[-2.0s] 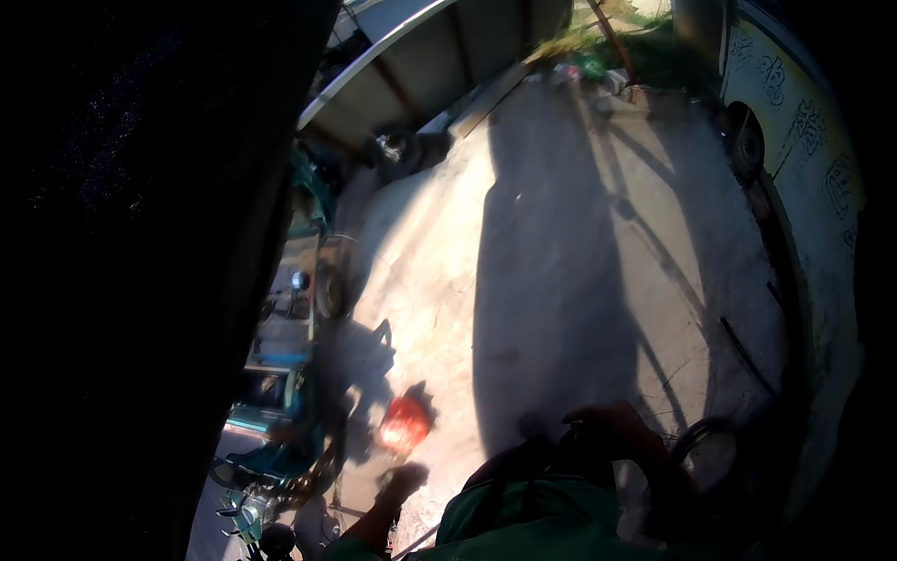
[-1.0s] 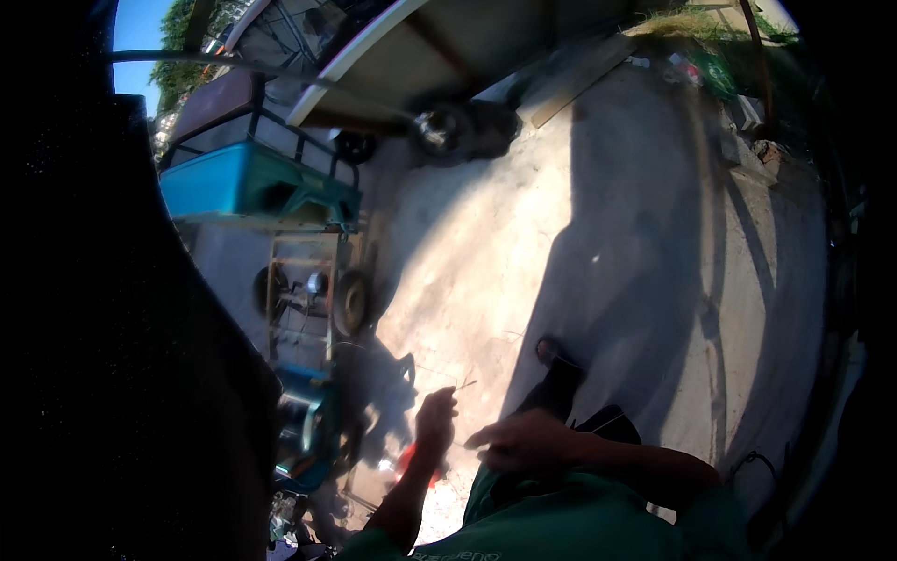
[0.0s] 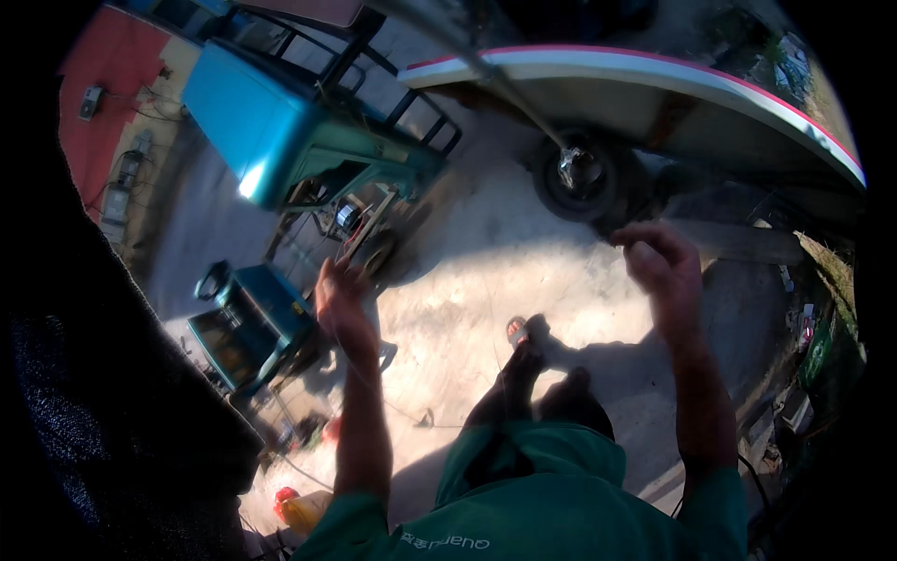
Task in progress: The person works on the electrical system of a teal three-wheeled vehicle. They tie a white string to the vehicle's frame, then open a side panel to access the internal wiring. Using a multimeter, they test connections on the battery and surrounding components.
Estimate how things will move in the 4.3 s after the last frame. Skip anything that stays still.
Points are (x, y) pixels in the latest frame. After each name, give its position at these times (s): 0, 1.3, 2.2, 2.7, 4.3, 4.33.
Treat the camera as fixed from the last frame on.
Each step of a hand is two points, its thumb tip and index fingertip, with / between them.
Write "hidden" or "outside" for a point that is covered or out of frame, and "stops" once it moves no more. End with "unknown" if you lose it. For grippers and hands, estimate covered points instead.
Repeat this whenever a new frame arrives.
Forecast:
white string: (378, 393) (381, 130) (416, 34) (435, 120) (449, 119) (448, 120)
left hand: (323, 283)/(330, 260) (368, 76)/(382, 70) (394, 160)/(412, 157) (484, 165)/(500, 174) (429, 103)/(421, 108) (428, 105)/(418, 110)
right hand: (633, 251)/(616, 239) (412, 51)/(415, 50) (568, 84)/(558, 91) (467, 130)/(465, 136) (469, 117)/(468, 117) (467, 116)/(466, 117)

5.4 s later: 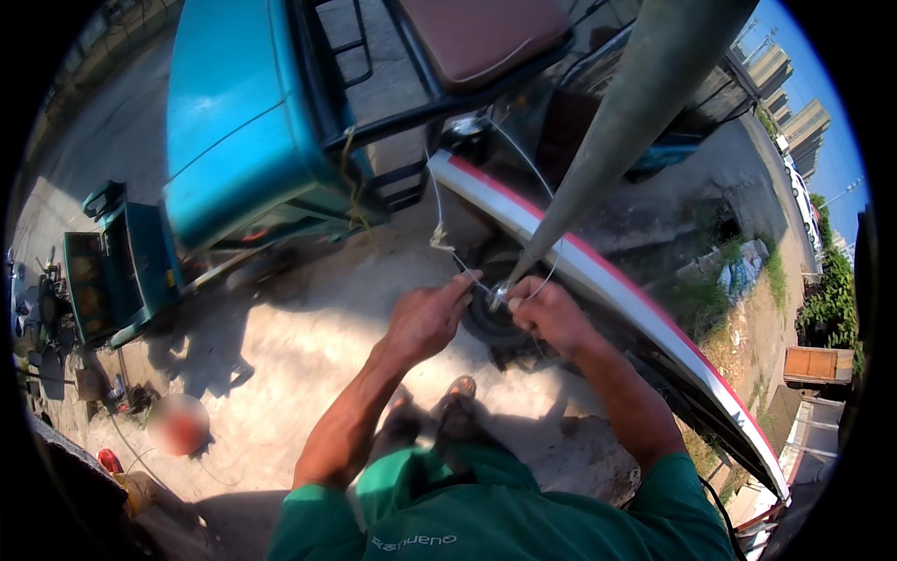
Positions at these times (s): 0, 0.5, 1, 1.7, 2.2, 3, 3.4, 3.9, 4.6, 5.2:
white string: (469, 273) (470, 271) (512, 244) (518, 246) (525, 243) (527, 247) (528, 244) (531, 248) stops
left hand: (468, 302)/(467, 292) (461, 284)/(465, 276) (451, 297)/(456, 292) (433, 292)/(437, 285) (438, 289)/(440, 284) (438, 308)/(439, 301) (447, 302)/(450, 308) (522, 347)/(533, 356) (496, 307)/(504, 301) (528, 272)/(518, 285)
right hand: (511, 305)/(508, 304) (532, 284)/(533, 299) (592, 274)/(583, 285) (602, 256)/(593, 261) (595, 273)/(583, 276) (603, 261)/(593, 262) (592, 270)/(583, 270) (532, 304)/(527, 300) (520, 306)/(523, 304) (520, 303)/(525, 305)

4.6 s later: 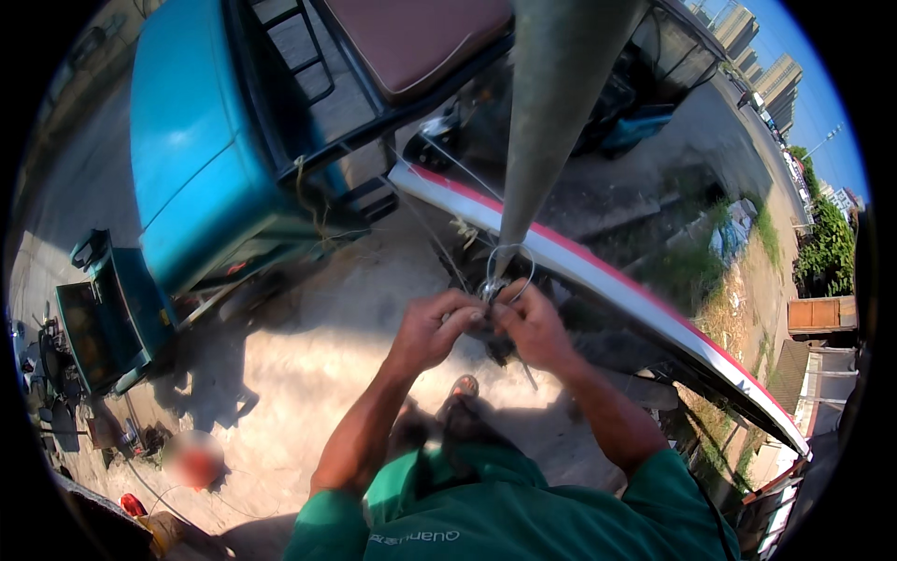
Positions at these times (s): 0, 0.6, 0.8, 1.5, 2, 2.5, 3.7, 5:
white string: (505, 248) (504, 249) (508, 248) (508, 245) (496, 270) (497, 250) (500, 244) hidden
left hand: (473, 311)/(481, 305) (501, 273)/(493, 286) (503, 268)/(497, 280) (491, 265)/(490, 253) (416, 296)/(407, 299) (383, 265)/(377, 274) (461, 207)/(468, 216) (331, 524)/(334, 527)
right hand: (497, 308)/(501, 305) (497, 304)/(504, 305) (496, 306)/(503, 306) (501, 305)/(503, 303) (529, 281)/(519, 259) (588, 221)/(568, 207) (563, 291)/(545, 298) (434, 392)/(425, 388)

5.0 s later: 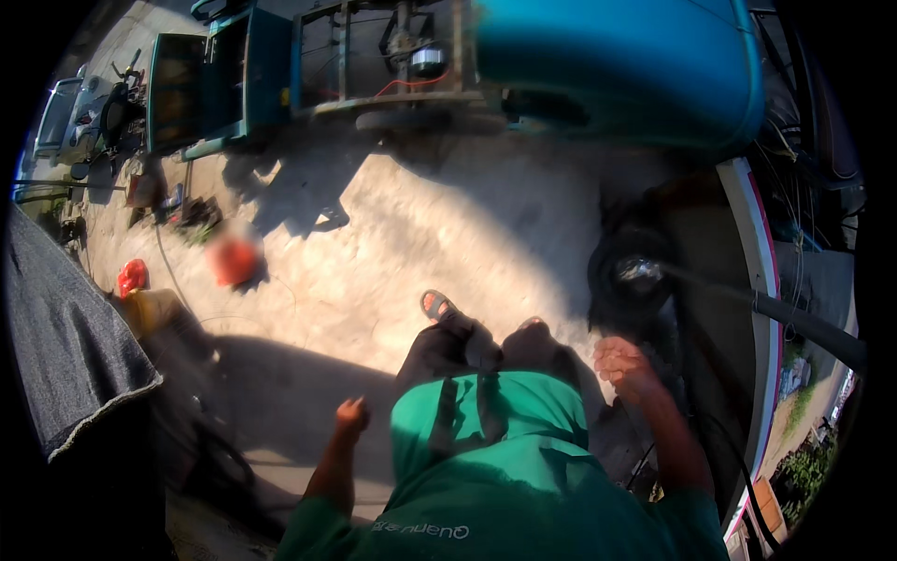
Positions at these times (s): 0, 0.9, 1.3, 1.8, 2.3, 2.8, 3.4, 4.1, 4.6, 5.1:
orange cable with black end: (406, 83) (406, 83) (406, 83) (406, 83) (390, 103) (379, 104) stops
left hand: (360, 402)/(361, 406) (272, 284)/(278, 290) (251, 165)/(255, 169) (278, 121)/(282, 123) (278, 113)/(275, 114) stops
right hand: (605, 359)/(596, 347) (382, 171)/(373, 171) (303, 119)/(299, 130) (297, 96)/(298, 98) (299, 94)/(301, 92) (306, 93)/(307, 89) stops

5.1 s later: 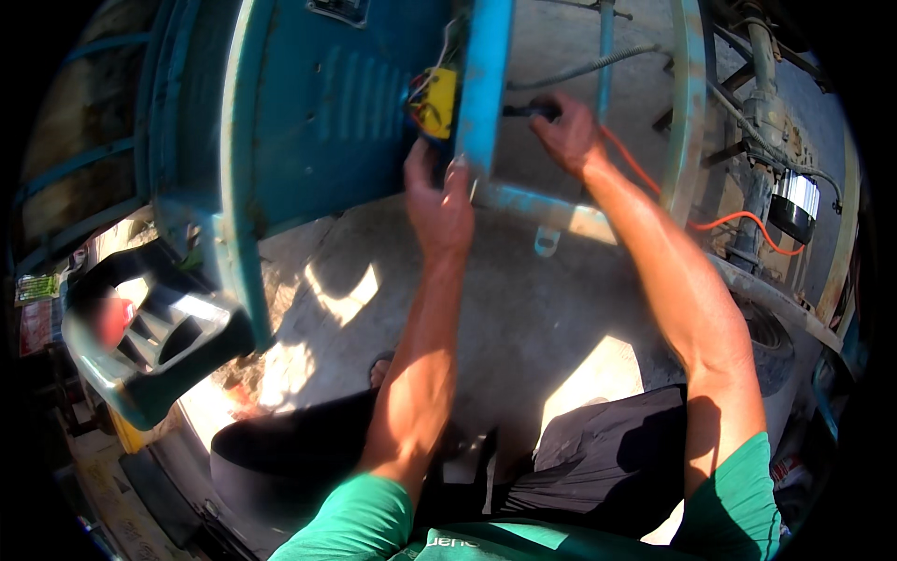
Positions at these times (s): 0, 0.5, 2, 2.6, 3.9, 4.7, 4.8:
orange cable with black end: (692, 224) (694, 225) (693, 225) (695, 232) (723, 234) stops
blue wire: (425, 135) (428, 135) (416, 160) (420, 150) hidden (443, 158) (443, 158)
left hand: (455, 162)/(428, 138) (443, 154)/(426, 134) (423, 195)/(407, 180) (440, 193)/(422, 172) (443, 198)/(420, 172) (541, 193)/(527, 172) (542, 192)/(529, 172)
right hand: (535, 117)/(539, 103) (536, 119)/(539, 105) (541, 120)/(540, 105) (534, 128)/(542, 117) (624, 117)/(617, 109) (810, 191)/(807, 199) (812, 190)/(808, 199)

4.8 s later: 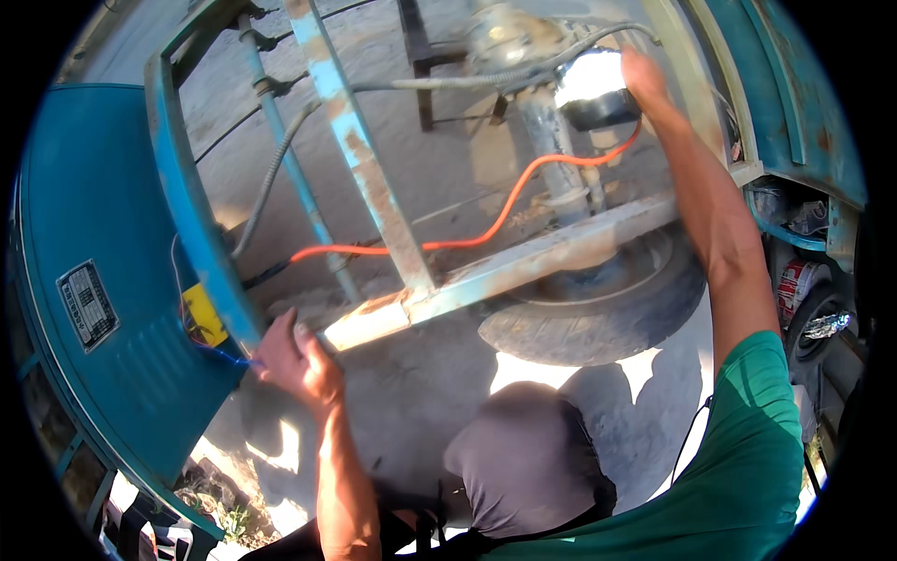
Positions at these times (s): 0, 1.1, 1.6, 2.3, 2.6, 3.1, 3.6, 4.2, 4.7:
left hand: (308, 327)/(294, 313) (309, 325)/(298, 315) (302, 331)/(295, 319) (319, 318)/(312, 312) (319, 319)/(314, 315) (322, 342)/(306, 331) outside unknown
right hand: (621, 51)/(627, 61) (623, 49)/(632, 64) (611, 45)/(622, 58) (633, 47)/(640, 55) (625, 39)/(631, 45) (388, 78)/(399, 93) (69, 227)/(112, 199) (81, 206)/(112, 186) (76, 230)/(95, 216)

